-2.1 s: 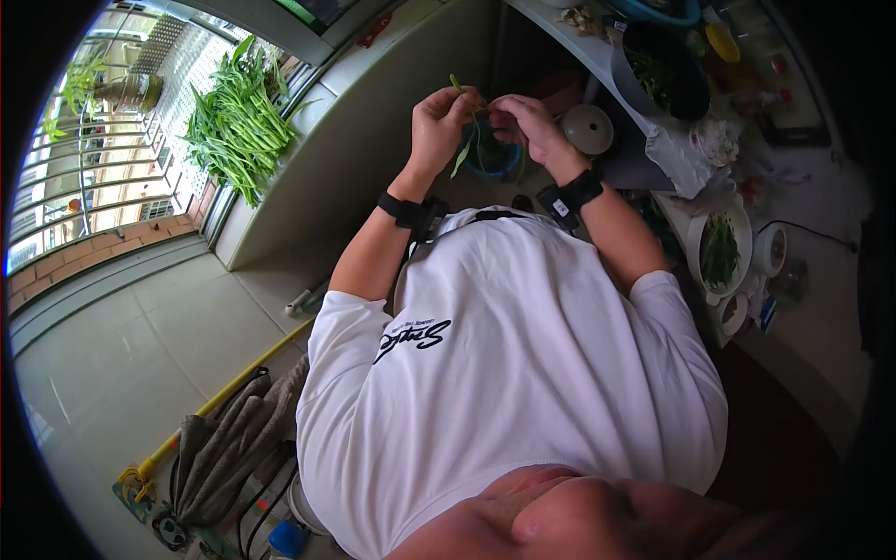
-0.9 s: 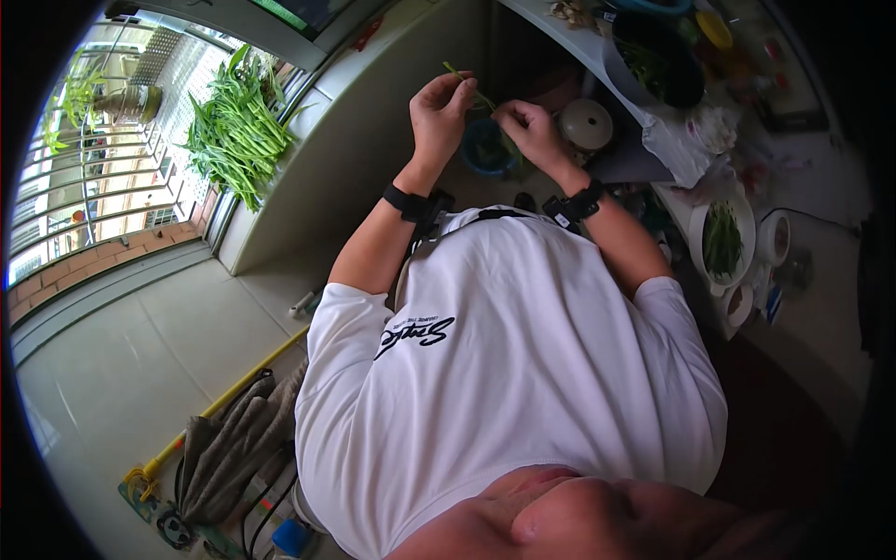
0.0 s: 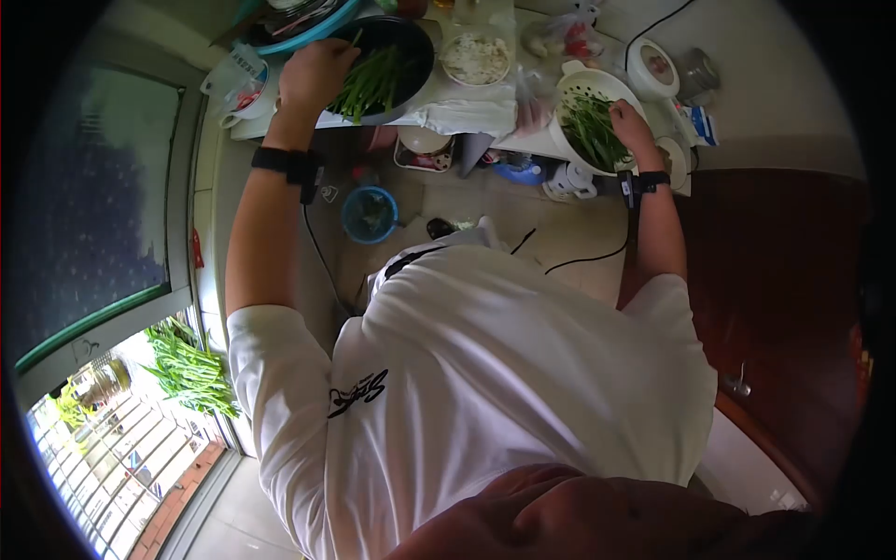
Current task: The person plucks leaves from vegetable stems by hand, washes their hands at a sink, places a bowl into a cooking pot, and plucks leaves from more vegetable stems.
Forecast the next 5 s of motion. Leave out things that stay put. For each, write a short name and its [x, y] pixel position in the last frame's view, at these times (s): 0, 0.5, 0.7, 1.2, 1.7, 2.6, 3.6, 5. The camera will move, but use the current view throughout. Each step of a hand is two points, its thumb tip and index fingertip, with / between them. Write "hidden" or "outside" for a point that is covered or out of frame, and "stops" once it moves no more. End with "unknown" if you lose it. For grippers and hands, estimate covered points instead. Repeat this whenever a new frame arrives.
green water spinach stem: hidden hidden hidden hidden [195, 400] [213, 367] [274, 293] [290, 267]
left hand: [358, 51]/[343, 45] [253, 184]/[245, 177] [197, 324]/[195, 320] [195, 384]/[195, 373] [194, 396]/[192, 393] [188, 358]/[188, 347] [270, 277]/[279, 274] [241, 291]/[245, 288]
right hand: [610, 106]/[612, 108] [627, 105]/[628, 93] [521, 136]/[519, 134] [389, 233]/[392, 229] [336, 257]/[337, 251] [232, 304]/[223, 300] [275, 271]/[271, 269] [327, 222]/[329, 216]

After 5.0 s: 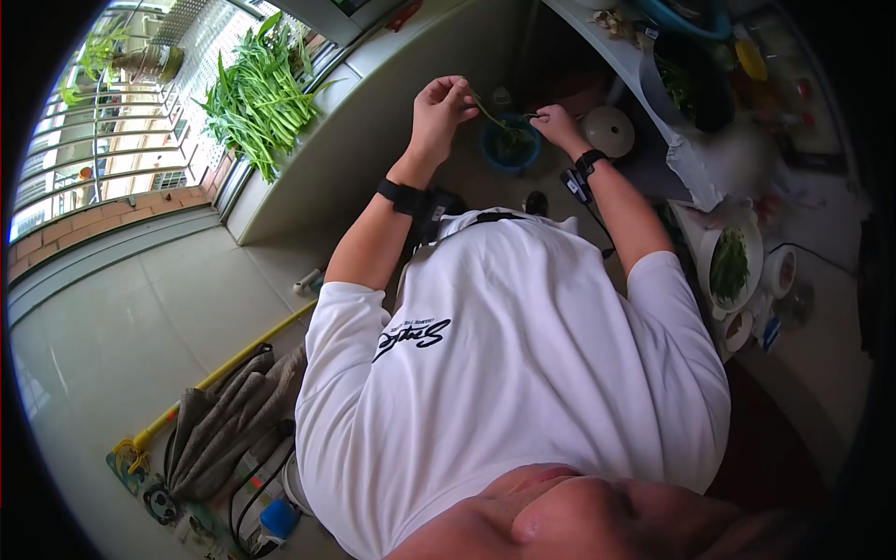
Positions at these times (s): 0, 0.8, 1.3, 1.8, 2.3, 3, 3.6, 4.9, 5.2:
green water spinach stem: [487, 113] [510, 108] [524, 90] [651, 35] hidden hidden hidden hidden hidden
green water spinach stem: hidden hidden hidden hidden hidden hidden hidden [499, 112] [487, 126]
left hand: [462, 81]/[464, 83] [506, 88]/[508, 81] [524, 81]/[523, 75] [651, 46]/[646, 36] [703, 77]/[697, 64] [254, 116]/[254, 108] [268, 101]/[271, 96] [520, 87]/[517, 83] [485, 74]/[491, 77]
right hand: [531, 117]/[533, 114] [543, 109]/[535, 112] [542, 119]/[537, 121] [730, 209]/[725, 207] [757, 276]/[753, 269] [611, 180]/[612, 177] [567, 164]/[567, 160] [537, 81]/[536, 76] [557, 90]/[555, 88]

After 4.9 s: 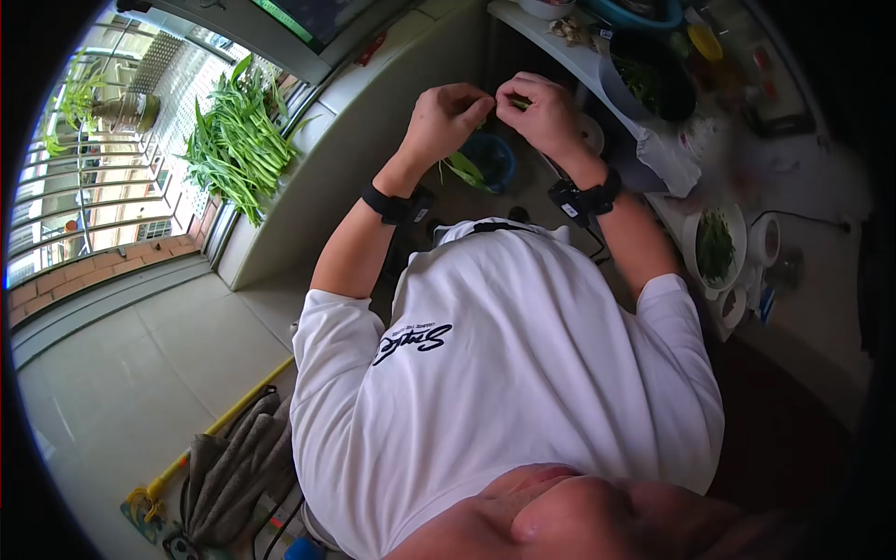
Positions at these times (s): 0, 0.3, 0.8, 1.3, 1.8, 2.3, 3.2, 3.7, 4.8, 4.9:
green water spinach stem: [470, 133] [461, 149] [453, 135] [477, 125] [467, 111] [476, 112] [521, 97] [671, 57] hidden hidden
left hand: [488, 107]/[485, 103] [453, 99]/[460, 101] [431, 95]/[433, 96] [469, 105]/[473, 103] [443, 86]/[451, 79] [465, 89]/[472, 78] [517, 85]/[521, 75] [670, 67]/[667, 53] [211, 160]/[210, 161] [214, 169]/[214, 171]
right hand: [503, 99]/[501, 94] [523, 104]/[521, 103] [457, 149]/[458, 140] [489, 119]/[484, 121] [510, 118]/[507, 111] [509, 120]/[507, 121] [565, 121]/[561, 124] [740, 236]/[738, 238] [745, 243]/[743, 250] [745, 244]/[742, 252]

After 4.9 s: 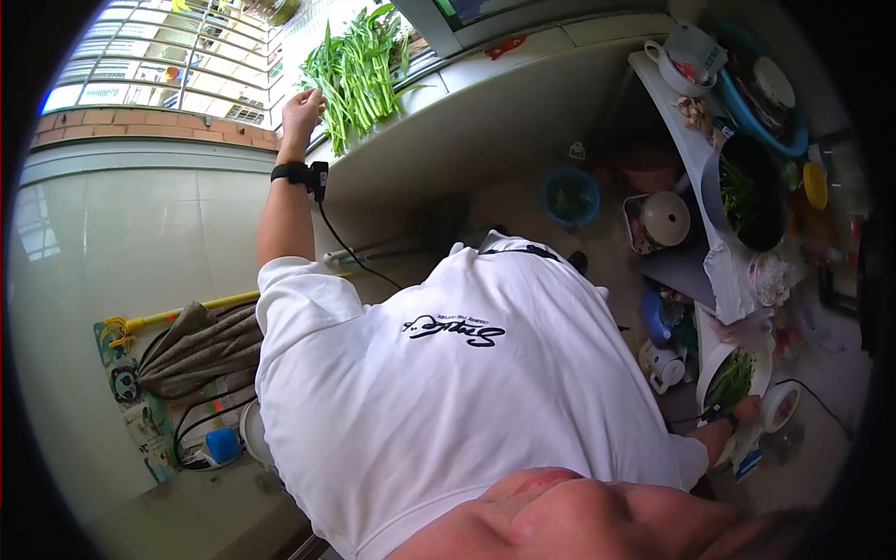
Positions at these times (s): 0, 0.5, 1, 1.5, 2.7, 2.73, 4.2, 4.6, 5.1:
green water spinach stem: hidden hidden [303, 88] [364, 52] [561, 185] [559, 187] [578, 173] [583, 180] [581, 163]
left hand: [319, 90]/[319, 92] [334, 111]/[345, 101] [301, 92]/[301, 88] [363, 57]/[364, 54] [563, 151]/[564, 155] [562, 150]/[562, 153] [571, 133]/[578, 128] [585, 160]/[593, 157] [580, 143]/[587, 137]
right hand: [759, 399]/[752, 404] [769, 399]/[769, 400] [694, 318]/[696, 314] [513, 118]/[512, 98] [595, 188]/[597, 176] [593, 187]/[595, 175] [585, 189]/[582, 185] [591, 191]/[587, 193] [595, 198]/[590, 194]

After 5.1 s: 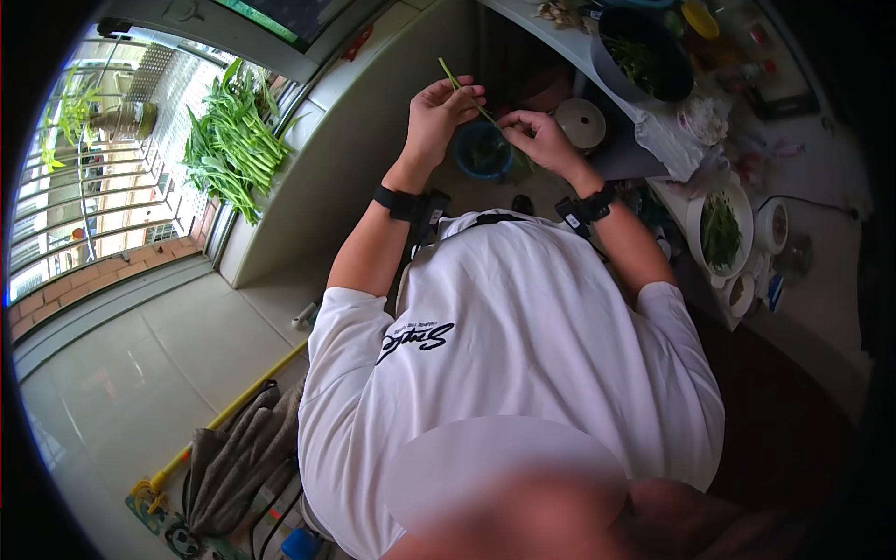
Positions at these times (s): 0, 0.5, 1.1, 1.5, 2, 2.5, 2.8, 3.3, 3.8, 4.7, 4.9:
green water spinach stem: [477, 106] [512, 69] [653, 22] hidden hidden hidden hidden hidden hidden hidden hidden
long thick water spinach stem: hidden hidden hidden hidden hidden hidden [250, 180] [164, 160] [130, 183] [483, 110] [486, 124]
left hand: [467, 87]/[471, 80] [519, 64]/[510, 50] [647, 28]/[640, 17] [637, 32]/[634, 18] [264, 130]/[262, 122] [254, 181]/[261, 172] [251, 182]/[257, 174] [141, 166]/[136, 165] [80, 204]/[74, 205] [487, 112]/[484, 100] [500, 104]/[501, 98]
right hand: [507, 130]/[500, 130] [592, 126]/[589, 132] [754, 224]/[742, 223] [754, 230]/[752, 223] [686, 202]/[677, 199] [548, 168]/[552, 172] [548, 184]/[552, 188] [544, 171]/[549, 175] [547, 155]/[550, 158] [499, 67]/[501, 71] [524, 63]/[532, 48]

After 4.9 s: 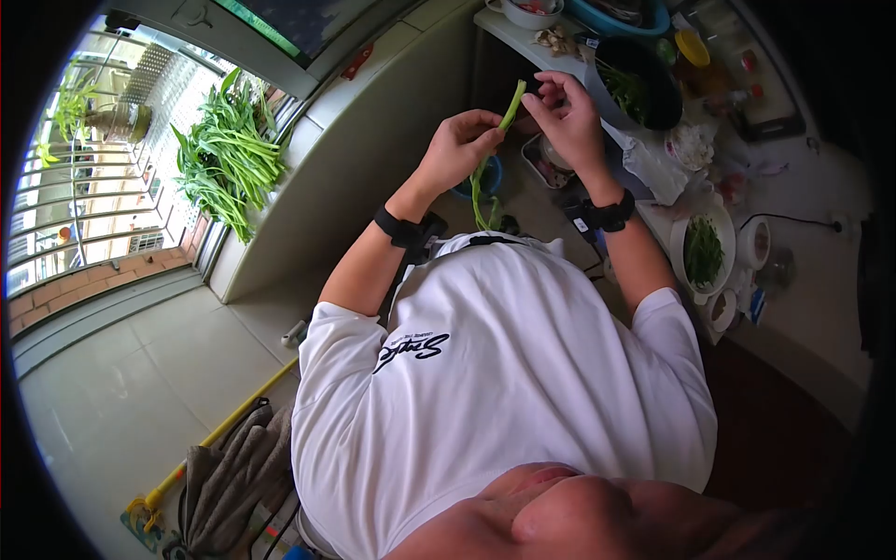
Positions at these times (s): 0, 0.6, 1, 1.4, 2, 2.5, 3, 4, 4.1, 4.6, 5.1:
long thick water spinach stem: [487, 154] [460, 168] [463, 165] [442, 170] [463, 143] [470, 141] [459, 121] [451, 120] [449, 120] [449, 118] [435, 114]
left hand: [501, 134]/[502, 128] [496, 128]/[493, 119] [488, 119]/[489, 120] [429, 107]/[440, 105] [454, 107]/[459, 102] [467, 113]/[468, 109] [438, 90]/[439, 87] [419, 86]/[399, 56] [418, 87]/[399, 56] [399, 90]/[380, 52] [365, 77]/[347, 43]
right hand: [528, 96]/[535, 81] [512, 123]/[511, 116] [500, 112]/[500, 109] [497, 131]/[501, 122] [461, 129]/[458, 124] [484, 116]/[483, 113] [475, 138]/[476, 132] [483, 143]/[481, 136] [484, 143]/[483, 140] [525, 115]/[522, 116] [516, 127]/[513, 123]

